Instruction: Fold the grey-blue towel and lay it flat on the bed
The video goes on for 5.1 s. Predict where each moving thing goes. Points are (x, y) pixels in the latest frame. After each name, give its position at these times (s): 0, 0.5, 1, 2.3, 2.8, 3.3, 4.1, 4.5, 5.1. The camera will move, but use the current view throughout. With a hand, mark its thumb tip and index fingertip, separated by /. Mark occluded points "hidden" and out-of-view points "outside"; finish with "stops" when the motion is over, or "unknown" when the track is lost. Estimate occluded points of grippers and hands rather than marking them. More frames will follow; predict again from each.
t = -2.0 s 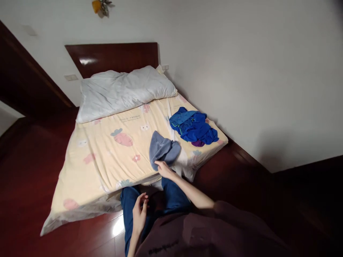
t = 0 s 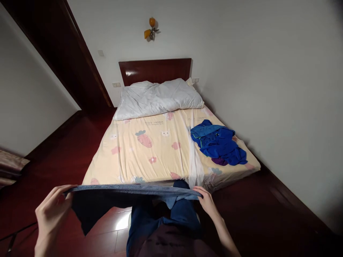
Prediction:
grey-blue towel: (133, 193) (130, 202) (145, 164) (149, 160) (148, 159) (148, 159) (146, 158) (147, 158) (149, 155)
left hand: (72, 192)/(76, 189) (60, 197)/(61, 190) (84, 159)/(85, 158) (114, 147)/(114, 150) (117, 147)/(115, 148) (146, 151)/(145, 146) (127, 148)/(122, 146) (127, 148)/(121, 145) (148, 155)/(145, 150)
right hand: (198, 195)/(192, 190) (201, 194)/(200, 194) (202, 137)/(203, 138) (178, 138)/(179, 140) (178, 138)/(179, 139) (145, 150)/(146, 146) (175, 143)/(177, 140) (176, 144)/(178, 140) (154, 150)/(155, 144)

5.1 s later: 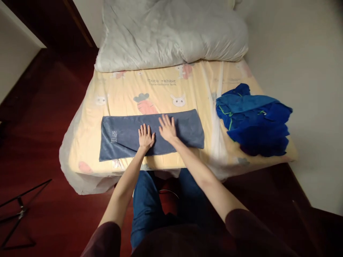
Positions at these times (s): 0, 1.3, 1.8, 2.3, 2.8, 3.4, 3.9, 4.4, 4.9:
left hand: (153, 134)/(147, 126) (105, 156)/(102, 151) (106, 158)/(103, 155) (101, 163)/(103, 158) (119, 151)/(113, 143) (120, 136)/(115, 130) (121, 136)/(116, 129) (120, 127)/(114, 121) (121, 139)/(118, 131)
right hand: (162, 127)/(162, 118) (205, 143)/(205, 139) (204, 148)/(205, 149) (205, 150)/(208, 145) (188, 138)/(192, 131) (189, 122)/(191, 117) (199, 110)/(199, 111) (185, 122)/(186, 115) (190, 134)/(190, 126)

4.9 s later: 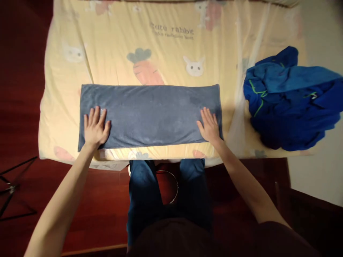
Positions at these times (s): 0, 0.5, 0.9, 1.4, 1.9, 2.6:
left hand: (109, 120)/(104, 108) (114, 146)/(108, 132) (100, 170)/(89, 158) (146, 192)/(147, 185) (161, 159)/(159, 150) (157, 147)/(157, 139)
right hand: (202, 119)/(204, 107) (206, 139)/(206, 126) (217, 154)/(216, 142) (194, 194)/(187, 191) (193, 192)/(187, 189) (193, 180)/(187, 178)

